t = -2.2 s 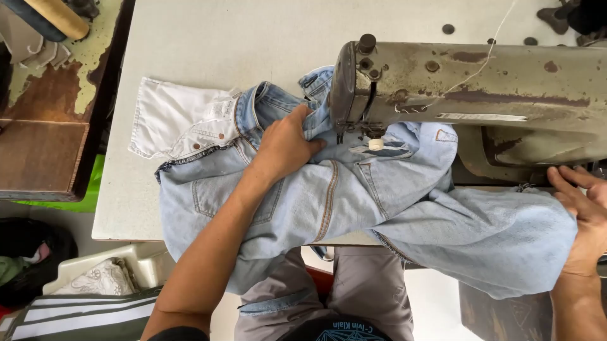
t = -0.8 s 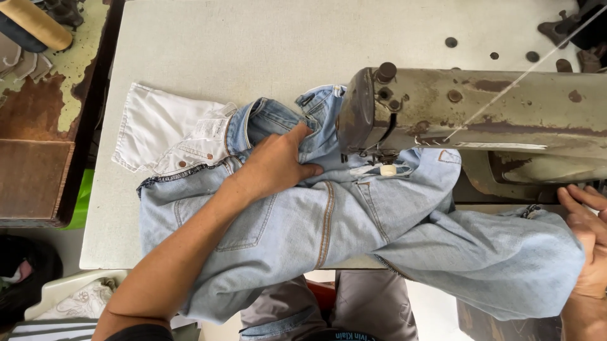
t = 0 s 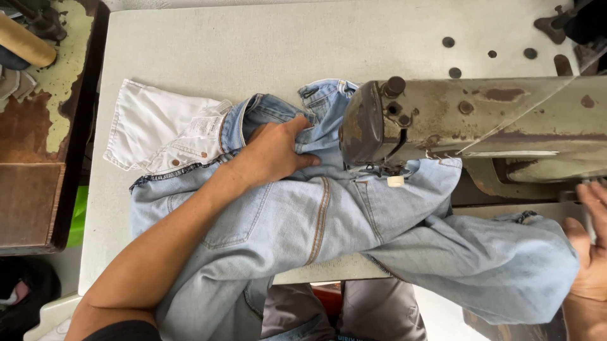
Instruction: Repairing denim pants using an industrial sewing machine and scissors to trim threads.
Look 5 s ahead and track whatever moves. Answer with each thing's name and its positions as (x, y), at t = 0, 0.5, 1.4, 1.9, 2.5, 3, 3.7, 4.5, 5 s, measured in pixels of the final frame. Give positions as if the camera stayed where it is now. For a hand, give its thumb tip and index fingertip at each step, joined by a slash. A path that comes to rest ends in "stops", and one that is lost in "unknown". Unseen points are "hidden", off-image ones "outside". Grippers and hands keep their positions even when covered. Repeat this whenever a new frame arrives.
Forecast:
light blue denim jeans: (324, 210) (322, 221) (312, 233) (305, 227) (305, 225) (301, 221) (297, 223) (299, 229) (295, 219)
left hand: (318, 162)/(306, 135) (298, 187)/(286, 140) (286, 236)/(332, 209) (364, 245)/(354, 204) (375, 237)/(353, 196) (368, 231)/(344, 196) (362, 234)/(338, 201) (362, 244)/(334, 215) (311, 189)/(269, 152)
right hand: (571, 223)/(578, 188) (565, 218)/(569, 195) outside/(478, 324) (362, 241)/(381, 203) (551, 213)/(586, 194) (555, 223)/(558, 192) (550, 223)/(578, 191) (554, 224)/(557, 193) (393, 230)/(389, 217)

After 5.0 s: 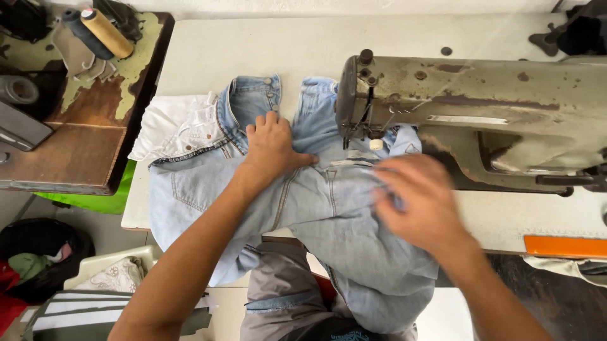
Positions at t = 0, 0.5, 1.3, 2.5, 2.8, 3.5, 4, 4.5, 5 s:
left hand: (314, 164)/(283, 130) (333, 157)/(308, 141) (324, 155)/(321, 154) (315, 161)/(308, 148) (317, 153)/(313, 142) (314, 158)/(308, 146) (315, 149)/(312, 134) (312, 160)/(305, 148) (312, 153)/(307, 138)
right hand: (374, 190)/(370, 176) (341, 203)/(373, 165) (516, 196)/(543, 171) (537, 208)/(541, 177) (529, 208)/(550, 173) (537, 209)/(540, 178) (532, 211)/(550, 175) (537, 210)/(539, 180) (534, 212)/(551, 176)

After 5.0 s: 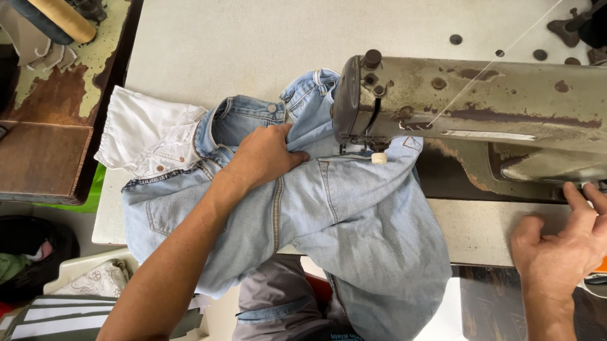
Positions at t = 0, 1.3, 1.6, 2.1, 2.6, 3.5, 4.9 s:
light blue denim jeans: (290, 197) (276, 184) (275, 200) (271, 208) (250, 211) (292, 189) (297, 180)
left hand: (306, 157)/(300, 138) (217, 142)/(200, 113) (239, 134)/(256, 117) (226, 301)/(286, 277) (143, 252)/(106, 264) (327, 168)/(299, 146) (336, 148)/(317, 109)
right hand: (546, 223)/(570, 186) (377, 295)/(382, 291) (382, 236)/(389, 232) (347, 221)/(359, 195) (348, 220)/(360, 197) (343, 224)/(364, 200) (545, 203)/(562, 184)

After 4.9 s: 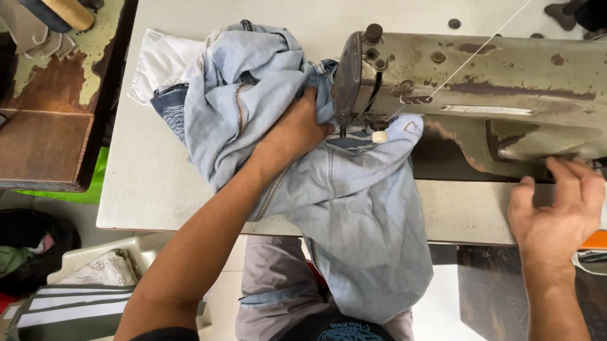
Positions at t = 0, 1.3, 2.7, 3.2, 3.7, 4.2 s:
light blue denim jeans: (294, 163) (291, 162) (288, 162) (285, 171) (283, 166) (284, 164)
left hand: (333, 130)/(313, 91) (329, 133)/(310, 93) (325, 131)/(306, 89) (322, 147)/(304, 110) (320, 140)/(304, 105) (319, 137)/(301, 101)
right hand: (536, 178)/(552, 159) (543, 191)/(543, 162) (545, 196)/(551, 162) (543, 193)/(541, 165) (540, 196)/(556, 162) (546, 194)/(541, 166)

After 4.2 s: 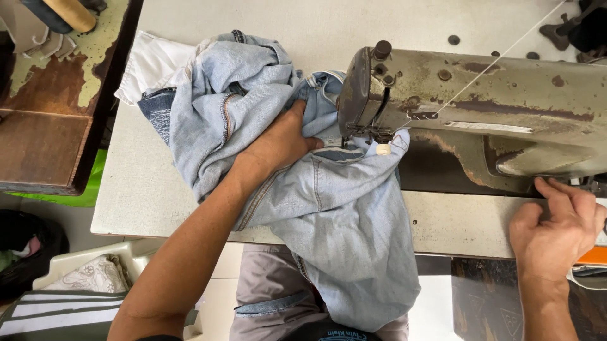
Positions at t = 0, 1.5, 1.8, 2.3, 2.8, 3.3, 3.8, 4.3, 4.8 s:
light blue denim jeans: (286, 172) (284, 174) (285, 178) (279, 184) (281, 177) (283, 171) stops
left hand: (322, 146)/(305, 110) (322, 150)/(301, 113) (316, 158)/(299, 121) (367, 213)/(353, 172) (352, 202)/(342, 173) (325, 141)/(290, 102) (331, 141)/(307, 108) (327, 155)/(306, 117) (326, 144)/(305, 106)
right hand: (544, 210)/(539, 181) (545, 213)/(541, 180) (549, 212)/(547, 180) (350, 190)/(359, 172) (340, 183)/(360, 174) (546, 189)/(572, 169) (542, 200)/(543, 177) (545, 202)/(543, 177) (543, 207)/(557, 176)

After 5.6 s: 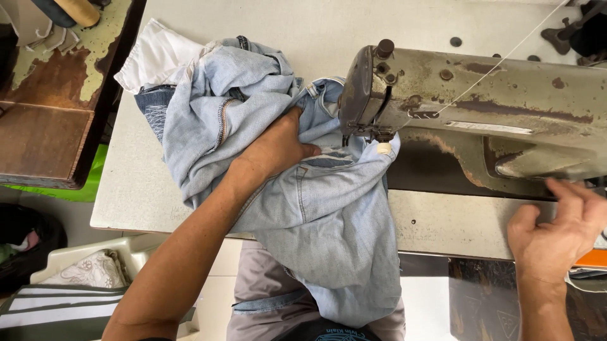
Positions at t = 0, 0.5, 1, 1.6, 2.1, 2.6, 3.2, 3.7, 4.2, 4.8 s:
light blue denim jeans: (280, 176) (282, 170) (277, 175) (279, 171) (277, 176) (286, 181) (290, 188) (291, 180) (288, 185) (288, 179)
left hand: (320, 153)/(301, 116) (321, 142)/(300, 107) (317, 150)/(298, 116) (316, 143)/(295, 111) (315, 152)/(295, 120) (308, 147)/(286, 118) (331, 148)/(308, 139) (334, 138)/(312, 134) (330, 148)/(305, 139) (329, 135)/(305, 125)
right hand: (542, 209)/(552, 178) (542, 209)/(540, 180) (543, 211)/(557, 181) (544, 211)/(541, 181) (528, 203)/(526, 181) (378, 216)/(406, 195) (350, 211)/(371, 181) (534, 198)/(548, 179) (531, 201)/(537, 183) (534, 208)/(536, 180)

